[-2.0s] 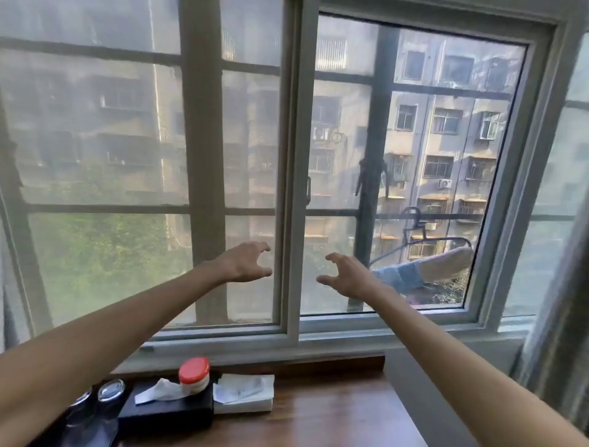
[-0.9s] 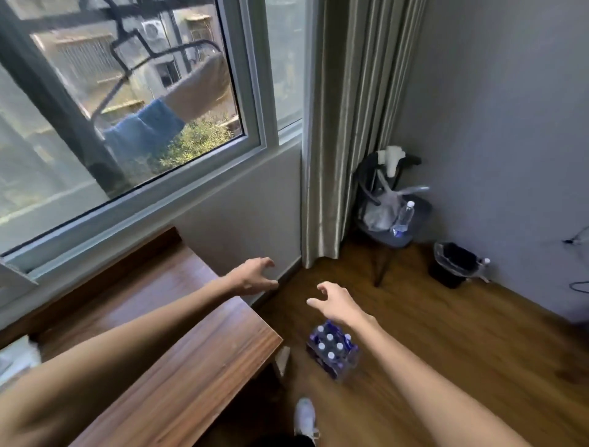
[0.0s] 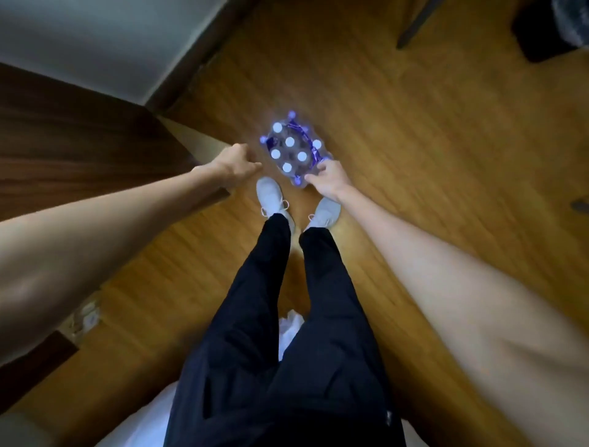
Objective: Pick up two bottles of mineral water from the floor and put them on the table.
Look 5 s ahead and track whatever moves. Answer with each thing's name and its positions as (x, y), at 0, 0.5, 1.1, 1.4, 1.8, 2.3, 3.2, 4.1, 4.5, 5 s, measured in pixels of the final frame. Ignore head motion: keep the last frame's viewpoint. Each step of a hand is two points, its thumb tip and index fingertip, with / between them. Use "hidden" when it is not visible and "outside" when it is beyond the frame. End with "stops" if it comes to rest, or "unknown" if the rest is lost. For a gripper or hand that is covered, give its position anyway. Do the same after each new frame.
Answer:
water bottle with white cap: (276, 156) (277, 152) (274, 157) (274, 158) (264, 152) (153, 271) outside outside outside outside
water bottle with white cap: (302, 159) (301, 155) (302, 157) (301, 156) (294, 158) (208, 234) outside outside outside outside
left hand: (261, 164)/(254, 161) (283, 152)/(274, 149) (278, 148)/(275, 138) (275, 148)/(268, 134) (264, 149)/(245, 140) (52, 376)/outside unknown
right hand: (308, 179)/(314, 181) (300, 157)/(304, 149) (299, 153)/(307, 142) (294, 154)/(305, 150) (275, 156)/(297, 152) (81, 347)/(137, 303) unknown

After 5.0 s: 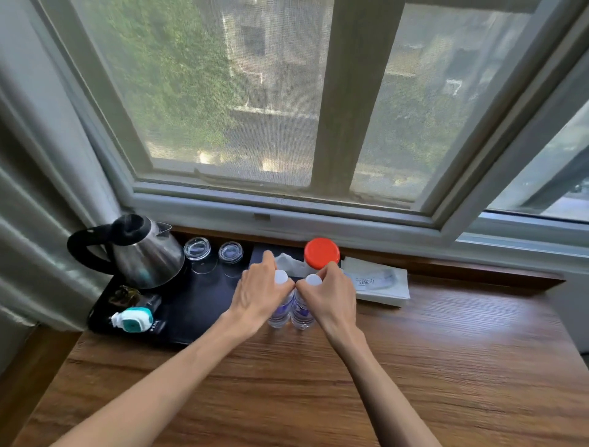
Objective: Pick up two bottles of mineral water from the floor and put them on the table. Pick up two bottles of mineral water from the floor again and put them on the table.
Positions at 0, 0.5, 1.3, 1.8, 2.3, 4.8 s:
left hand: (287, 279)/(273, 272) (291, 273)/(271, 268) (370, 360)/(363, 346) outside outside outside
right hand: (304, 281)/(319, 283) (297, 272)/(316, 273) (403, 360)/(417, 338) outside outside outside

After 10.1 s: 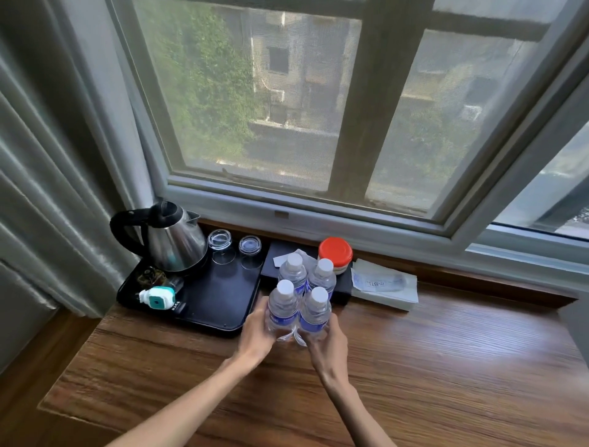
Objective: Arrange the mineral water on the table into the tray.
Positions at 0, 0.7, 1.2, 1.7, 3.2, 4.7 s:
water bottle with white cap: (293, 271) (293, 271) (293, 271) (293, 271) (279, 287) (204, 269)
water bottle with white cap: (321, 276) (321, 276) (321, 276) (321, 276) (306, 289) (225, 272)
water bottle with white cap: (282, 311) (206, 275) (207, 254) (213, 245) (214, 240) (214, 240)
water bottle with white cap: (313, 316) (236, 279) (230, 259) (236, 251) (238, 245) (238, 245)
left hand: (291, 325)/(280, 301) (219, 297)/(207, 269) (215, 269)/(204, 255) (221, 263)/(207, 247) (291, 311)/(278, 288) (214, 287)/(198, 274)
right hand: (298, 329)/(314, 313) (222, 294)/(241, 283) (220, 270)/(231, 265) (223, 265)/(239, 257) (294, 307)/(304, 299) (212, 285)/(230, 282)

